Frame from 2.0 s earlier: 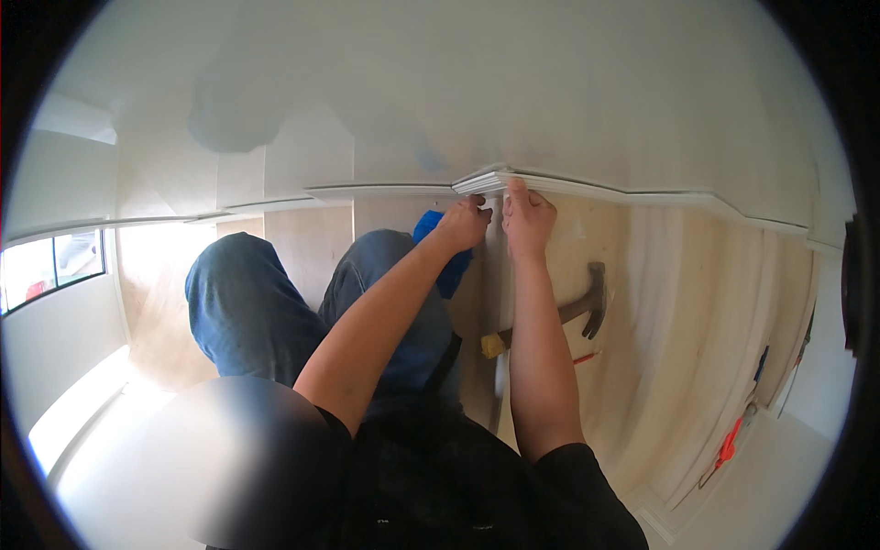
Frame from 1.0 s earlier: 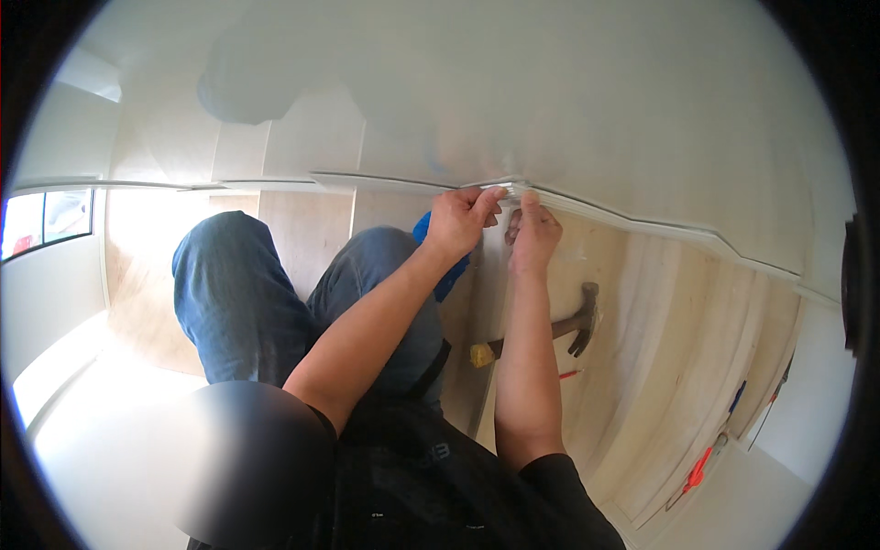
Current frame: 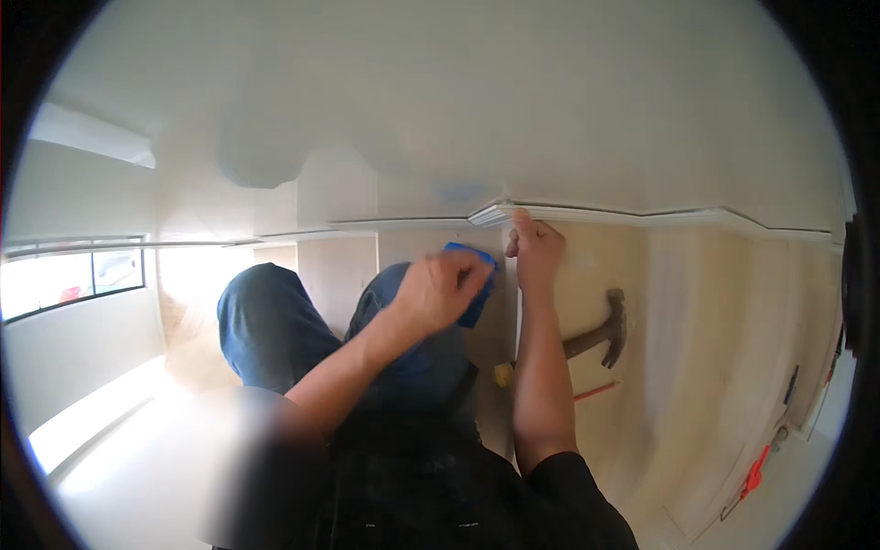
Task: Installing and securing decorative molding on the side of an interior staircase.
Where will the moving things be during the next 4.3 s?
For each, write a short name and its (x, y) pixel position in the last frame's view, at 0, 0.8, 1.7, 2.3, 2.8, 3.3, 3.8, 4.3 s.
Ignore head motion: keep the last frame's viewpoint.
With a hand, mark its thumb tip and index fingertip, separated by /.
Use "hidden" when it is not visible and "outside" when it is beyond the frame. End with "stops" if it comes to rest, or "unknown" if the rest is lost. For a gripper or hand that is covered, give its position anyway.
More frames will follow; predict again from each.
left hand: (487, 274)/(478, 272) (488, 403)/(500, 392) (364, 304)/(367, 275) (398, 301)/(401, 279) (373, 331)/(381, 312) (393, 286)/(410, 276) (398, 242)/(399, 238) (376, 236)/(375, 236)

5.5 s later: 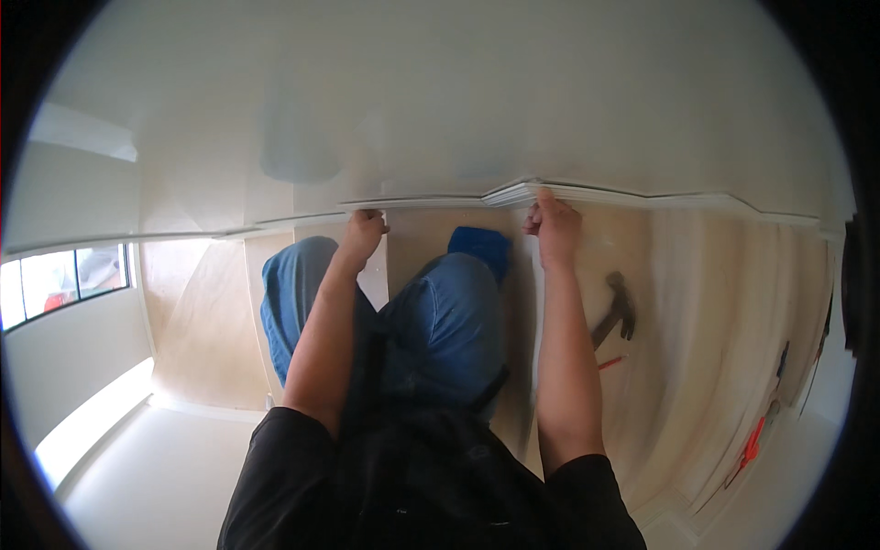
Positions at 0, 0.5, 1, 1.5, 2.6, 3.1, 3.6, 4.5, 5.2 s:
left hand: (381, 219)/(381, 215) (393, 232)/(395, 223) (465, 249)/(471, 243) (568, 308)/(590, 305) (456, 302)/(470, 302) (455, 299)/(469, 299) stops
right hand: (541, 187)/(537, 217) (524, 180)/(526, 220) (516, 178)/(523, 218) (514, 180)/(519, 216) (512, 181)/(515, 208) (525, 177)/(526, 205) (508, 179)/(508, 196) (519, 177)/(526, 214) (499, 179)/(500, 201)

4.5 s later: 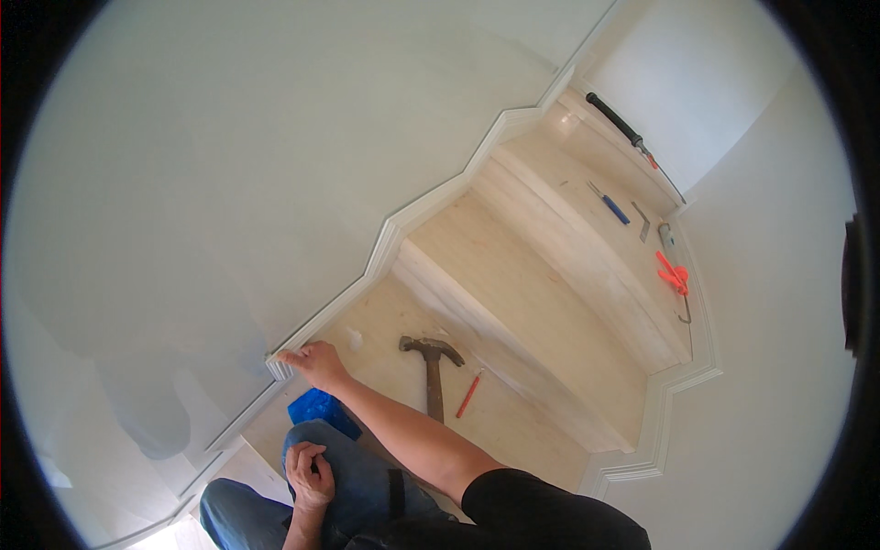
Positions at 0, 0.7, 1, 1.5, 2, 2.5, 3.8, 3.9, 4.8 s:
left hand: (317, 456)/(319, 449) (314, 459)/(318, 452) (328, 452)/(331, 444) (320, 455)/(324, 448) (314, 454)/(318, 447) (311, 458)/(316, 450) (324, 455)/(327, 446) (323, 456)/(328, 447) (352, 347)/(346, 331)
right hand: (277, 351)/(311, 364) (274, 359)/(294, 368) (300, 352)/(306, 356) (283, 361)/(295, 361) (277, 352)/(286, 353) (271, 355)/(300, 368) (288, 348)/(316, 369) (285, 349)/(314, 371) (282, 352)/(305, 358)

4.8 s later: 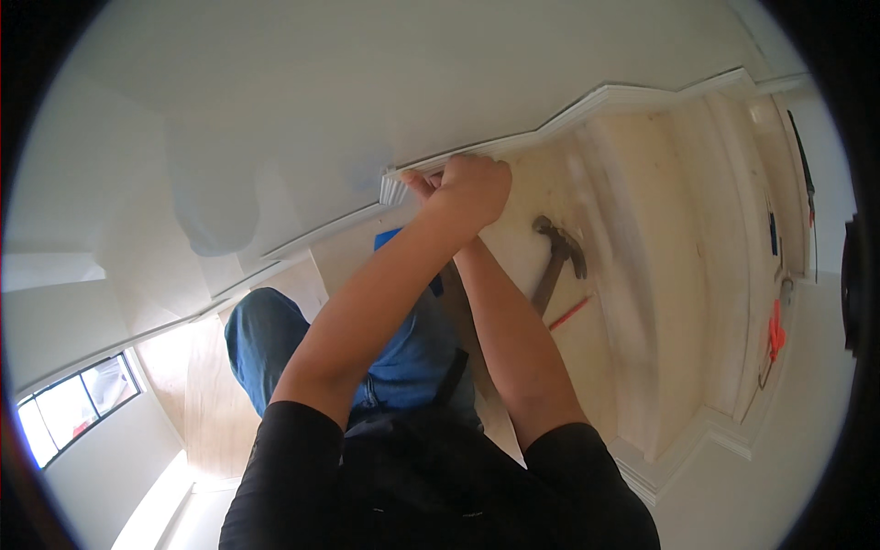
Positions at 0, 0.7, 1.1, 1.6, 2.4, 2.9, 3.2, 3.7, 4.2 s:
small translucent white glue bottle: hidden (520, 225) (383, 212) (378, 198) (380, 194) (379, 193) (379, 195) (383, 206) (383, 202)
left hand: (491, 201)/(492, 181) (526, 236)/(516, 203) (398, 221)/(373, 204) (386, 201)/(371, 200) (388, 194)/(367, 195) (390, 195)/(369, 195) (384, 201)/(368, 191) (389, 202)/(383, 202) (390, 195)/(383, 204)
right hand: (414, 172)/(433, 190) (435, 184)/(448, 206) (417, 171)/(433, 204) stops

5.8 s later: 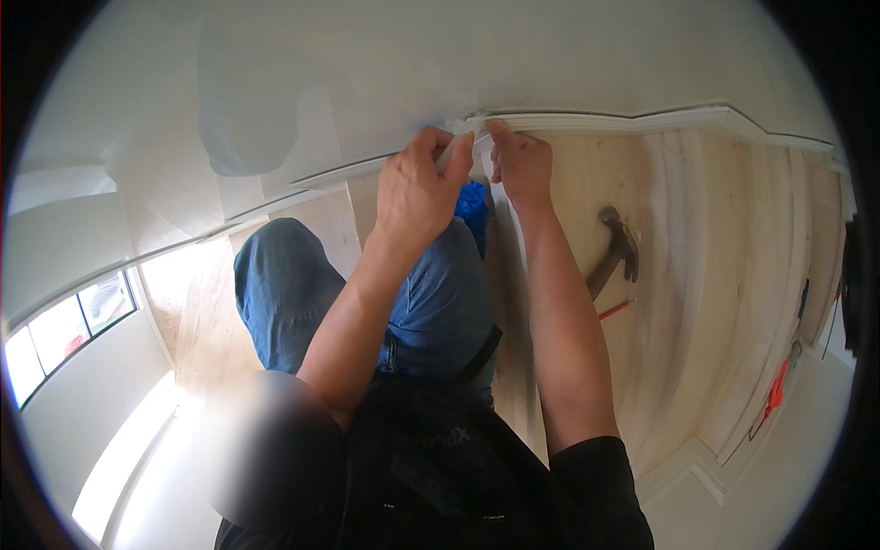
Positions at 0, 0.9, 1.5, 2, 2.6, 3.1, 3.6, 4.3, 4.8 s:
small translucent white glue bottle: (452, 147) (615, 241) hidden hidden (588, 205) stops
left hand: (469, 141)/(452, 151) (608, 254)/(620, 231) (584, 214)/(586, 203) (601, 218)/(600, 200) (482, 136)/(479, 156) (486, 124)/(491, 170) (483, 122)/(489, 165) (468, 127)/(467, 154) (257, 247)/(267, 273)
right hand: (486, 122)/(492, 160) (478, 123)/(493, 164) (490, 122)/(497, 160) (508, 121)/(511, 160) (502, 119)/(501, 155) (495, 119)/(500, 157) (496, 120)/(496, 156) (477, 118)/(482, 154) (478, 125)/(486, 159)

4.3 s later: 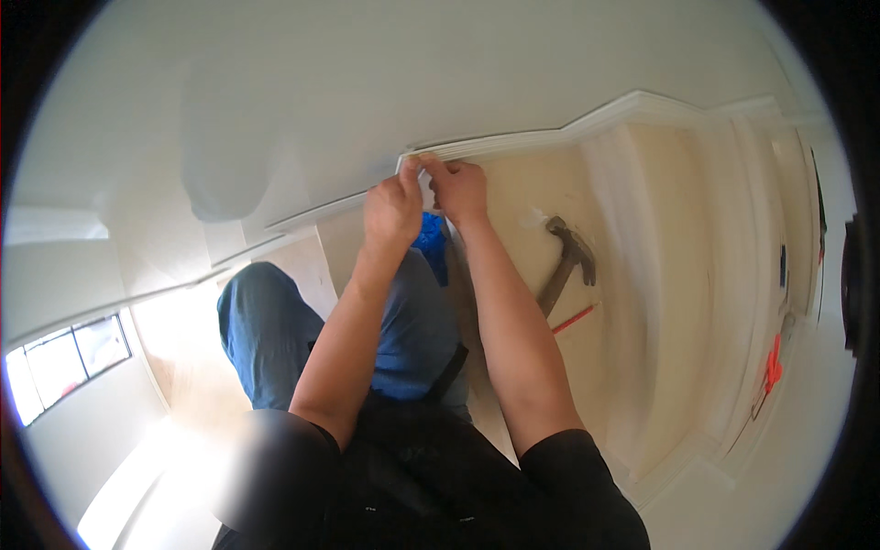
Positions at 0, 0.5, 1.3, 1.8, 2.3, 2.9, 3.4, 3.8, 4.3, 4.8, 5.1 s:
left hand: (412, 164)/(416, 189) (238, 287)/(249, 312) (233, 321)/(244, 340) (265, 322)/(268, 344) (260, 369)/(282, 383) (410, 230)/(413, 220) (403, 218)/(403, 212) (396, 219)/(396, 209) (392, 220)/(390, 209) (400, 220)/(397, 211) (401, 221)/(397, 213)
right hand: (420, 155)/(432, 187) (426, 161)/(438, 191) (490, 145)/(489, 179) (459, 125)/(468, 161) (422, 150)/(434, 187) (405, 169)/(425, 181) (412, 159)/(421, 180) (409, 162)/(421, 182) (410, 157)/(424, 188) stops

